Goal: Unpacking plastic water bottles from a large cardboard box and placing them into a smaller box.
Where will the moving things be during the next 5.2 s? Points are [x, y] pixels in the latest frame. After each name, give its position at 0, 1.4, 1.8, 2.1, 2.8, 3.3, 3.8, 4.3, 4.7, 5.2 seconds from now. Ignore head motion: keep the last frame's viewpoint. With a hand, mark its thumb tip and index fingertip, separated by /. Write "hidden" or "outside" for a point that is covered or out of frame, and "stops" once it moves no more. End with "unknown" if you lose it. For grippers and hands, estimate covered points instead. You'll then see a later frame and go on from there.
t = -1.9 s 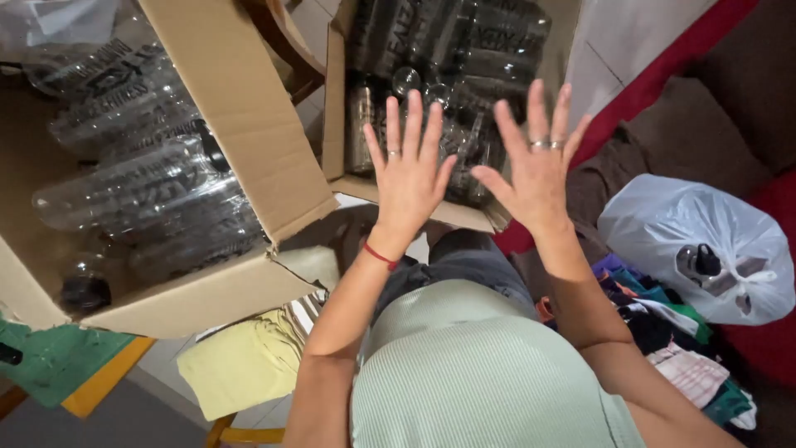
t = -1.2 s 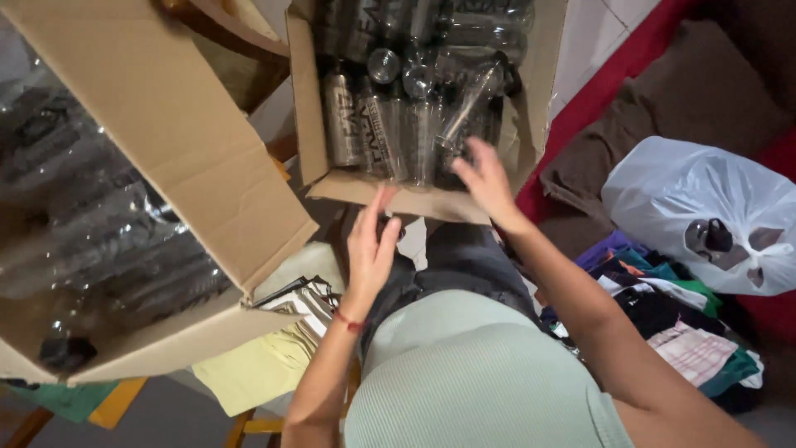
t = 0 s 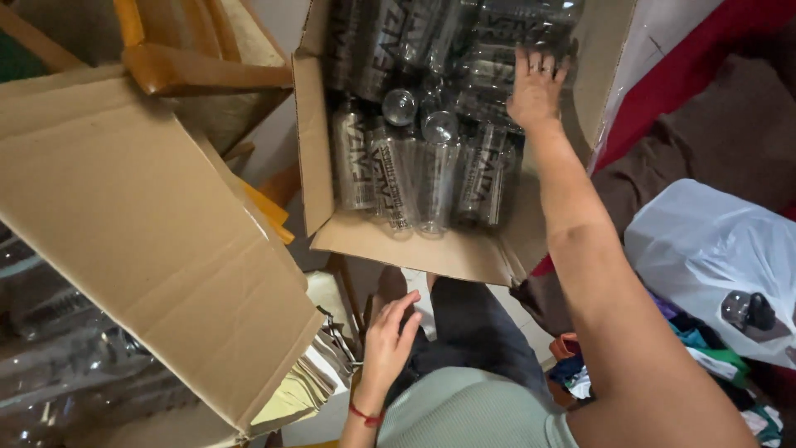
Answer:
clear plastic bottle with black cap: [510, 75] outside hidden hidden hidden hidden hidden hidden hidden hidden
clear plastic bottle with black cap: [49, 383] [49, 383] [49, 383] [82, 346] outside outside outside outside [395, 343] [399, 238]
clear plastic bottle with black cap: [41, 447] [41, 447] [41, 447] [41, 447] [41, 447] [89, 373] [6, 417] [334, 295] [495, 72] [504, 91]
left hand: [417, 315]/[417, 295] outside outside outside outside outside outside outside [414, 401]/[372, 324] [419, 267]/[379, 220]
right hand: [510, 99]/[521, 45] outside [79, 447]/[20, 419] [167, 337]/[48, 322] outside [113, 382]/[35, 399] outside [512, 354]/[433, 287] [560, 86]/[536, 82] [539, 74]/[528, 80]

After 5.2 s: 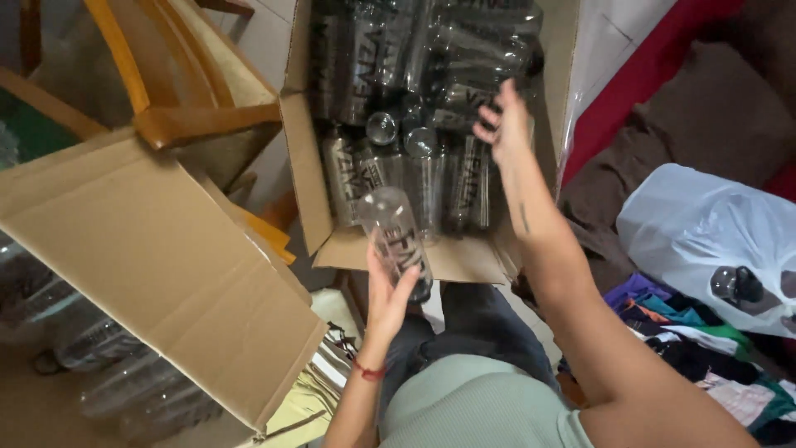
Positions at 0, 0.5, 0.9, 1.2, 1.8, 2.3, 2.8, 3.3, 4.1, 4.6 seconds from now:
clear plastic bottle with black cap: [396, 243] [418, 109] [484, 33] [484, 36] [481, 36] [489, 33] [467, 20] hidden hidden hidden
clear plastic bottle with black cap: hidden hidden hidden hidden hidden hidden hidden hidden [156, 295] [138, 318]
left hand: [416, 267]/[376, 228] [422, 226]/[395, 192] [400, 278]/[388, 254] [412, 281]/[404, 258] [417, 289]/[411, 268] [413, 300]/[411, 281] [389, 354]/[388, 333] [370, 382]/[369, 358] outside outside
right hand: [511, 80]/[504, 86] [440, 159]/[439, 113] [492, 38]/outside [486, 46]/[501, 6] [469, 56]/[451, 10] [457, 91]/[442, 71] [455, 55]/[444, 3] [419, 96]/[400, 72] [178, 296]/[129, 280] [159, 321]/[98, 299]

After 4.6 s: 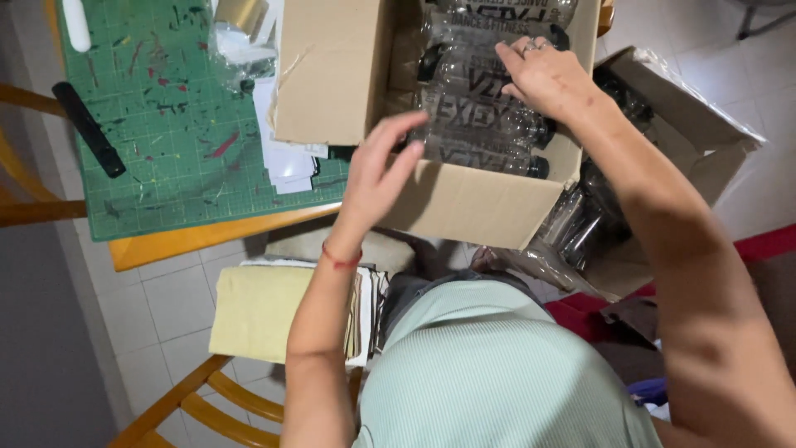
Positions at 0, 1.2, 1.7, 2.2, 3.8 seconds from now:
clear plastic bottle with black cap: [491, 77] [397, 84] [603, 114] [645, 204] [608, 194]
clear plastic bottle with black cap: [485, 115] [477, 95] [628, 135] [665, 222] [613, 199]
left hand: [420, 147]/[426, 120] [400, 95]/[398, 46] [584, 163]/[632, 103] [657, 220]/[632, 178] [619, 204]/[586, 193]
right hand: [506, 87]/[503, 44] [487, 125]/[484, 80] [652, 139]/[634, 112] [663, 218]/[682, 218] [611, 199]/[609, 191]

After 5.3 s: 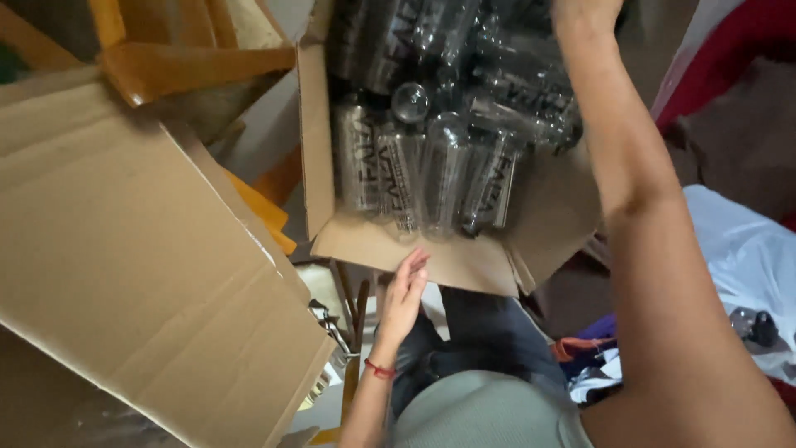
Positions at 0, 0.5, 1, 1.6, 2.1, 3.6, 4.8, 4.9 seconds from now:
clear plastic bottle with black cap: hidden hidden hidden outside [22, 264] outside [390, 399] [397, 360]
clear plastic bottle with black cap: hidden hidden hidden hidden hidden hidden [542, 125] [574, 142]
left hand: [422, 273]/[418, 250] [421, 272]/[419, 252] [443, 309]/[439, 279] outside outside outside [437, 420]/[384, 346] [440, 382]/[386, 315]

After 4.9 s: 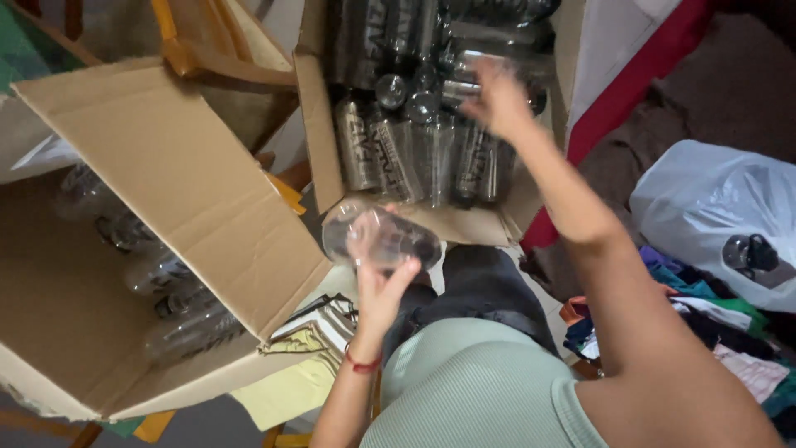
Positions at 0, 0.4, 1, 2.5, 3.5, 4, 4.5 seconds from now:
clear plastic bottle with black cap: [379, 236] [449, 83] [494, 28] hidden hidden hidden hidden
clear plastic bottle with black cap: hidden hidden hidden outside outside outside [300, 405]
left hand: [418, 257]/[373, 213] [415, 222]/[384, 183] [424, 353]/[429, 301] outside outside outside/[236, 433] [360, 435]/[300, 341]
right hand: [472, 110]/[474, 71] [459, 116]/[468, 60] [500, 58]/[508, 12] [66, 406]/outside unknown

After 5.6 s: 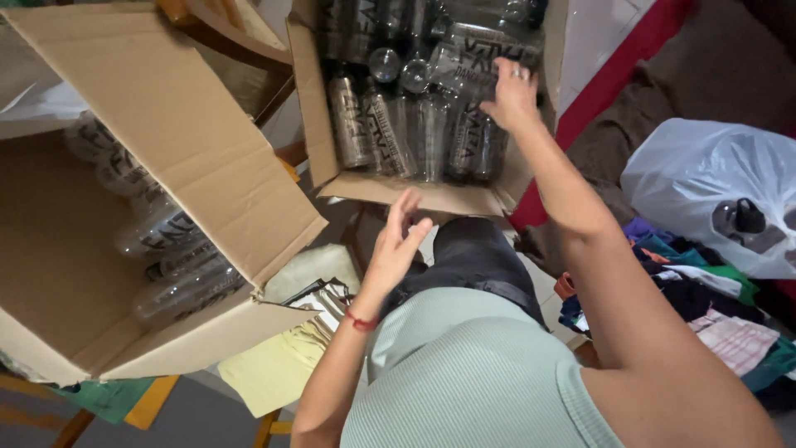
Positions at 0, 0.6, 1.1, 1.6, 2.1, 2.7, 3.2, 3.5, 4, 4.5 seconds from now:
clear plastic bottle with black cap: hidden hidden [140, 259] [116, 278] outside outside [372, 277] [386, 199] [380, 130] outside
clear plastic bottle with black cap: hidden hidden hidden hidden [114, 248] outside outside outside outside outside
left hand: [426, 223]/[410, 188] [368, 369]/[370, 315] [116, 408]/[99, 380] [92, 431]/[73, 401] outside outside [385, 342]/[340, 255] [404, 242]/[374, 196] [397, 142]/[365, 131] [421, 205]/[402, 168]
right hand: [482, 107]/[497, 61] [466, 81]/[485, 25] [196, 238]/[168, 207] [143, 306]/[103, 267] [142, 248]/[100, 202] [88, 243]/[7, 180] [482, 2]/outside outside [397, 85]/[394, 57] outside

